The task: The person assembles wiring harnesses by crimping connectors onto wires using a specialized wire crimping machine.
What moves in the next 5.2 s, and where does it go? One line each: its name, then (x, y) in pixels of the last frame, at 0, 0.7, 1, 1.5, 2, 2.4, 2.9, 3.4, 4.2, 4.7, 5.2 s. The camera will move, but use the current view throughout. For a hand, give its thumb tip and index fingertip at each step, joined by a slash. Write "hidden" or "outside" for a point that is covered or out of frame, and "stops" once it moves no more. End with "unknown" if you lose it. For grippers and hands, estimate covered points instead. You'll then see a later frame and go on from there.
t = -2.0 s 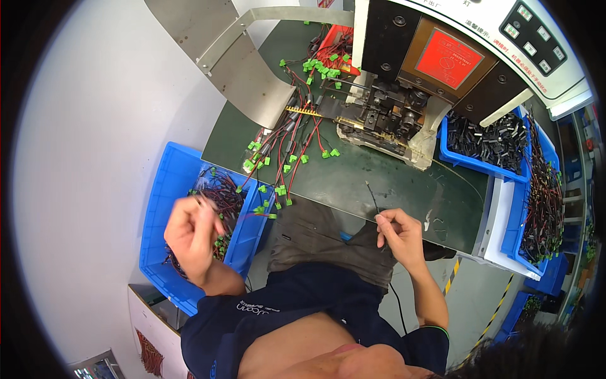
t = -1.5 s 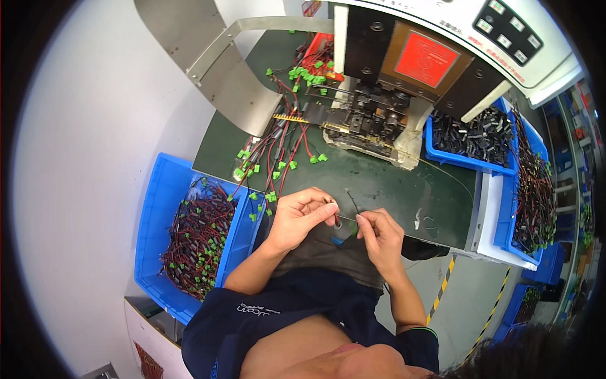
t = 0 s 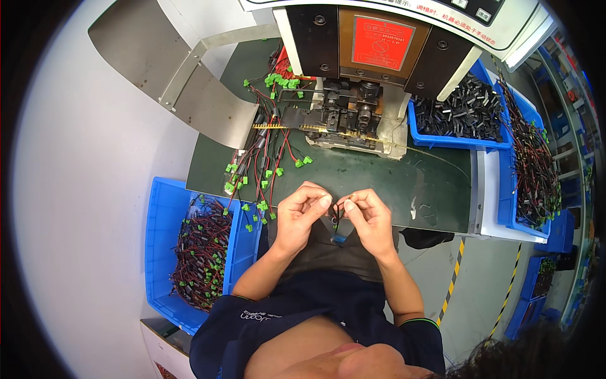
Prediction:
red-black wire harness with green connectors: (335, 217) (339, 216) (335, 215) (339, 214) (343, 216) (342, 218) (342, 220) (344, 221) (349, 206) (354, 193) (350, 191)
single black wire with terminal: (342, 208) (337, 207) (337, 202) (341, 203) (347, 212) (346, 213) (348, 215) (349, 211) (357, 198) (358, 182) (357, 183)
left hand: (327, 201)/(327, 198) (325, 196)/(328, 192) (328, 201)/(329, 196) (333, 201)/(337, 194) (334, 200)/(340, 193) (334, 201)/(339, 194) (337, 201)/(342, 198) (339, 201)/(345, 197) (280, 157)/(276, 147) (282, 164)/(279, 149) (278, 167)/(274, 156)
right hand: (344, 205)/(345, 202) (358, 200)/(363, 193) (341, 205)/(345, 196) (340, 205)/(335, 201) (344, 203)/(338, 201) (344, 204)/(338, 203) (344, 206)/(338, 206) (348, 202)/(341, 207) (361, 164)/(353, 166) (363, 144)/(356, 147) (364, 142)/(356, 147)

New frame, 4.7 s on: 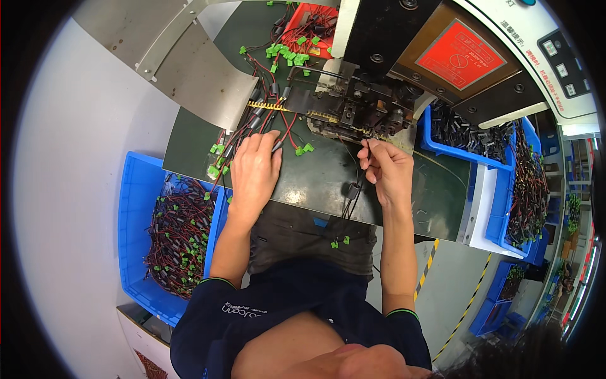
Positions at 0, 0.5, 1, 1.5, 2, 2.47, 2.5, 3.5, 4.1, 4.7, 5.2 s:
red-black wire harness with green connectors: (354, 191) (351, 188) (365, 217) (552, 256) hidden hidden hidden hidden hidden hidden hidden
single black wire with terminal: (360, 180) (359, 181) (383, 204) hidden hidden hidden hidden hidden hidden hidden hidden
red-black wire harness with green connectors: hidden (249, 152) (243, 180) (228, 191) (223, 226) (223, 240) (228, 242) (311, 210) (280, 190) (265, 199) (282, 204)
bundle of black wires: hidden hidden hidden hidden hidden hidden hidden (512, 70) (463, 218) (388, 178) (396, 198)
left hand: (277, 149)/(276, 131) (272, 152)/(269, 140) (244, 160)/(246, 151) (210, 161)/(221, 152) (191, 219)/(198, 207) (211, 243)/(218, 240) (216, 244)/(223, 241) (309, 212)/(313, 209) (278, 166)/(283, 154) (258, 177)/(259, 165) (281, 189)/(285, 181)
right hand: (372, 139)/(363, 142) (373, 137)/(363, 141) (395, 187)/(382, 191) unknown

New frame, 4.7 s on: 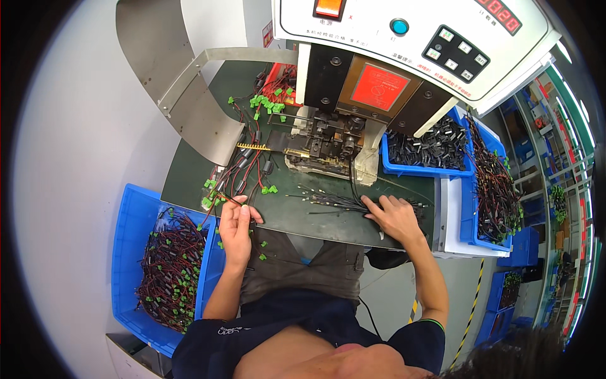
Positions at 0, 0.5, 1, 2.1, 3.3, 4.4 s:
red-black wire harness with green connectors: (252, 226) (266, 229) (322, 232) (278, 238) (314, 249) (317, 237)
bundle of black wires: (358, 204) (366, 219) (371, 215) (366, 198) stops
single black wire with terminal: hidden hidden hidden (338, 210) (349, 234) (340, 232)
left hand: (245, 206)/(246, 197) (265, 215)/(268, 209) (335, 227)/(342, 225) (269, 225)/(272, 221) (314, 233)/(318, 232) (312, 229)/(310, 228)
right hand: (372, 213)/(364, 199) (376, 222)/(353, 214) (369, 220)/(355, 206) (347, 223)/(343, 216) (349, 225)/(340, 221) (322, 223)/(316, 221)

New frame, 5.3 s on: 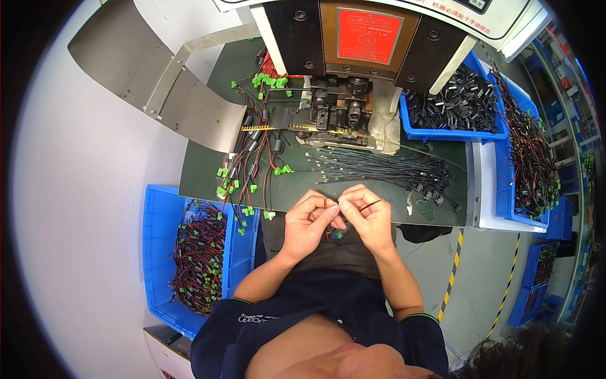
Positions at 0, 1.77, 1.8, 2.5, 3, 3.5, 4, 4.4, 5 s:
single black wire with terminal: (365, 206) (360, 202) (360, 201) (361, 203) (355, 202) (359, 210) (358, 203) (343, 213) (341, 213)
left hand: (335, 209)/(336, 207) (336, 212)/(336, 205) (336, 212)/(337, 205) (340, 212)/(337, 208) (344, 213)/(341, 208) (331, 203)/(332, 198) (320, 201)/(321, 196) (324, 207)/(324, 201) (325, 208)/(323, 204)
right hand: (343, 202)/(343, 196) (342, 203)/(337, 197) (341, 203)/(336, 197) (341, 203)/(338, 198) (348, 199)/(341, 197) (340, 207)/(337, 194) (353, 199)/(347, 197) (337, 210)/(338, 205) (334, 210)/(336, 207)

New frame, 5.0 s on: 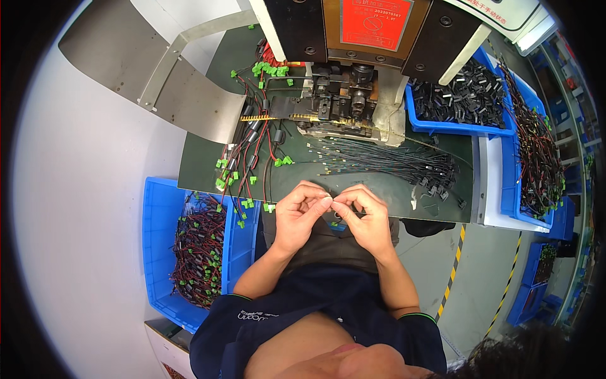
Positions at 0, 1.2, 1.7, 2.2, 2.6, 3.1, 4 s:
red-black wire harness with green connectors: (336, 215) (331, 212) (331, 213) (340, 213) (337, 212) (340, 212) (356, 187)
single black wire with terminal: (343, 207) (332, 201) (327, 204) (330, 212) (332, 208) (332, 211) (337, 189)
left hand: (326, 201)/(325, 196) (322, 199)/(323, 194) (317, 197)/(317, 189) (327, 197)/(329, 189) (329, 197)/(331, 187) (330, 197)/(332, 187) (283, 143)/(281, 130)
right hand: (336, 203)/(338, 200) (330, 197)/(331, 195) (326, 198)/(329, 193) (337, 197)/(336, 194) (338, 195)/(338, 194) (340, 193)/(340, 193) (359, 132)/(355, 138)

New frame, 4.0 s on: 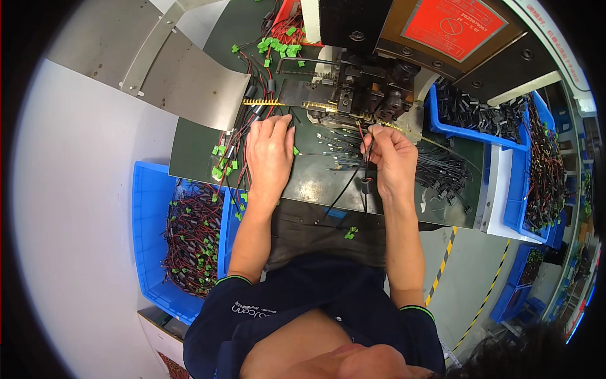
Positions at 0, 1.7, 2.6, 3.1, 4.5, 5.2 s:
red-black wire harness with green connectors: (367, 185) (568, 176) hidden hidden hidden hidden
red-black wire harness with green connectors: hidden (257, 151) (235, 140) (267, 284) (337, 204) (340, 206)
thin black sleeve tube: hidden hidden hidden (480, 137) (398, 158) (351, 192)
left hand: (289, 130)/(288, 115) (240, 130)/(251, 125) (192, 152)/(199, 133) (272, 285)/(260, 275) (328, 172)/(328, 167) (335, 178)/(336, 169)
right hand: (376, 126)/(370, 132) (586, 168)/(584, 169) (409, 153)/(410, 145) (475, 144)/(478, 138) (402, 178)/(399, 178) (363, 211)/(362, 210)

